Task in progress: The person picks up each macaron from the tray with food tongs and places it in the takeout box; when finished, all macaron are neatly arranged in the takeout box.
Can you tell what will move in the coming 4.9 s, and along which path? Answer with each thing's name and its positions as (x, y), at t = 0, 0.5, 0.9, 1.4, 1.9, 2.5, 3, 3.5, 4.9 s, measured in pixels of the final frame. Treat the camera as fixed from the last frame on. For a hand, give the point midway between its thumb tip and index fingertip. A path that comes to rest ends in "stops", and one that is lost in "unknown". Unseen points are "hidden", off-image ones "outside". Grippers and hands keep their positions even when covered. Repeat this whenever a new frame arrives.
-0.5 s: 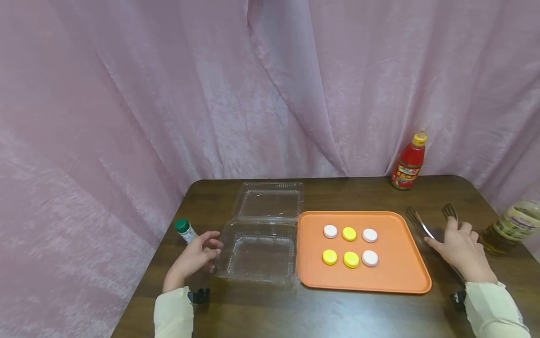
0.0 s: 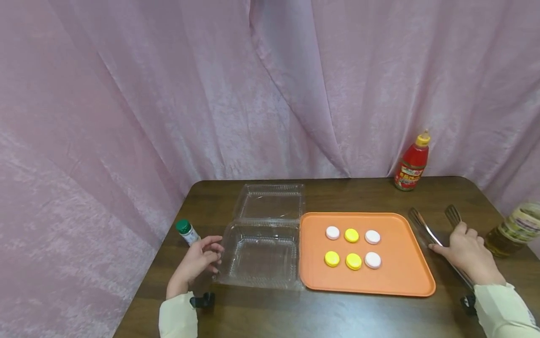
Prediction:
metal food tongs: (451, 249) (452, 248) (454, 241) (447, 239) (432, 240) (420, 242) (418, 245) (417, 245) (363, 223)
pale pink macaron: (373, 237) (373, 237) (373, 237) (373, 237) (373, 237) (373, 237) (373, 237) (373, 234) (316, 220)
right hand: (442, 236) (444, 236) (443, 229) (437, 236) (421, 240) (415, 246) (412, 252) (411, 249) (360, 226)

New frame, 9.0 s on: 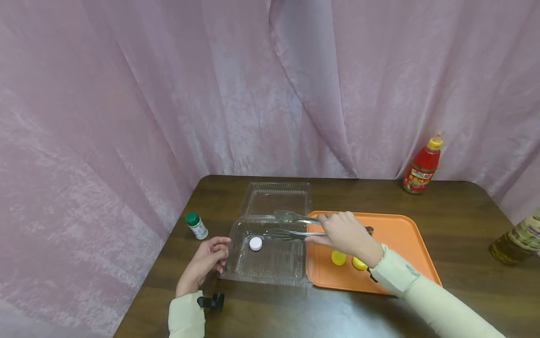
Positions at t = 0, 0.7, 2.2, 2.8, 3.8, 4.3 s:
metal food tongs: (319, 227) (349, 230) (403, 243) (403, 243) (395, 233) (381, 227)
yellow macaron: (358, 235) (358, 235) (358, 235) (359, 235) (349, 227) (335, 224)
right hand: (314, 235) (339, 237) (398, 249) (398, 249) (390, 242) (377, 237)

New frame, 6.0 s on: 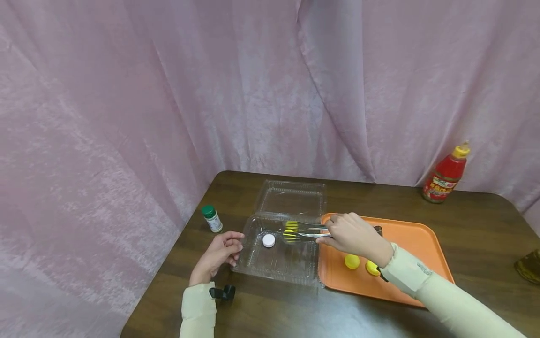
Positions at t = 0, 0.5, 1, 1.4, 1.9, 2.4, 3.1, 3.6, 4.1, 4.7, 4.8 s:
metal food tongs: (327, 231) (319, 235) (318, 236) (321, 232) (337, 228) (356, 226) (386, 231) (396, 239) stops
yellow macaron: (290, 235) (285, 241) stops
right hand: (325, 240) (317, 241) (315, 243) (315, 237) (334, 238) (351, 234) (377, 239) (389, 245) (394, 250) stops

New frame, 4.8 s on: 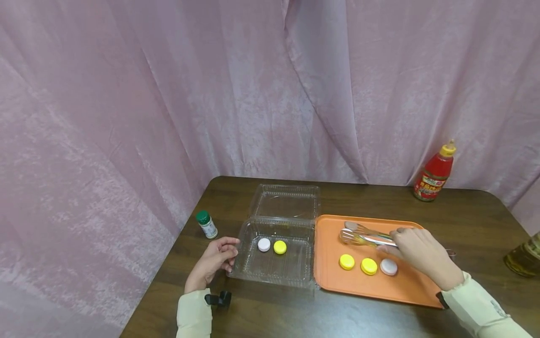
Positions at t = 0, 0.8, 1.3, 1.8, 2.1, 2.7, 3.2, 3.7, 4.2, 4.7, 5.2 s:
metal food tongs: (390, 240) (380, 232) (367, 228) (345, 229) (337, 233) (329, 232) (325, 231) (327, 230) (341, 227) (361, 230) (379, 240)
pale pink macaron: (347, 235) (334, 227) (321, 225) (301, 231) (295, 237) (293, 241) (294, 243) stops
right hand: (386, 248) (375, 240) (362, 239) (342, 239) (334, 242) (325, 239) (324, 238) (326, 237) (336, 234) (356, 237) (373, 247)

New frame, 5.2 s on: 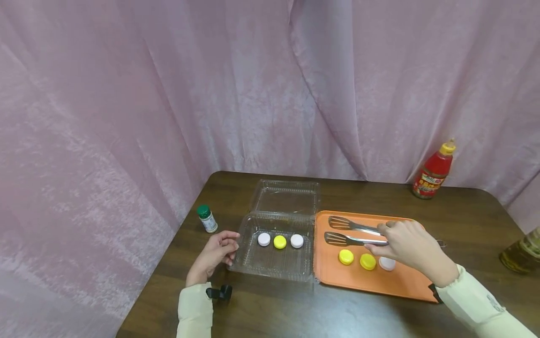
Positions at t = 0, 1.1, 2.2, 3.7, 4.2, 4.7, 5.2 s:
metal food tongs: (379, 237) (395, 257) (378, 236) (311, 235) (298, 239) stops
yellow macaron: (346, 256) (346, 256) (328, 239) (271, 244) (262, 251) (261, 256) (260, 256)
right hand: (373, 243) (386, 263) (375, 243) (310, 241) (296, 245) (293, 248) (298, 245)

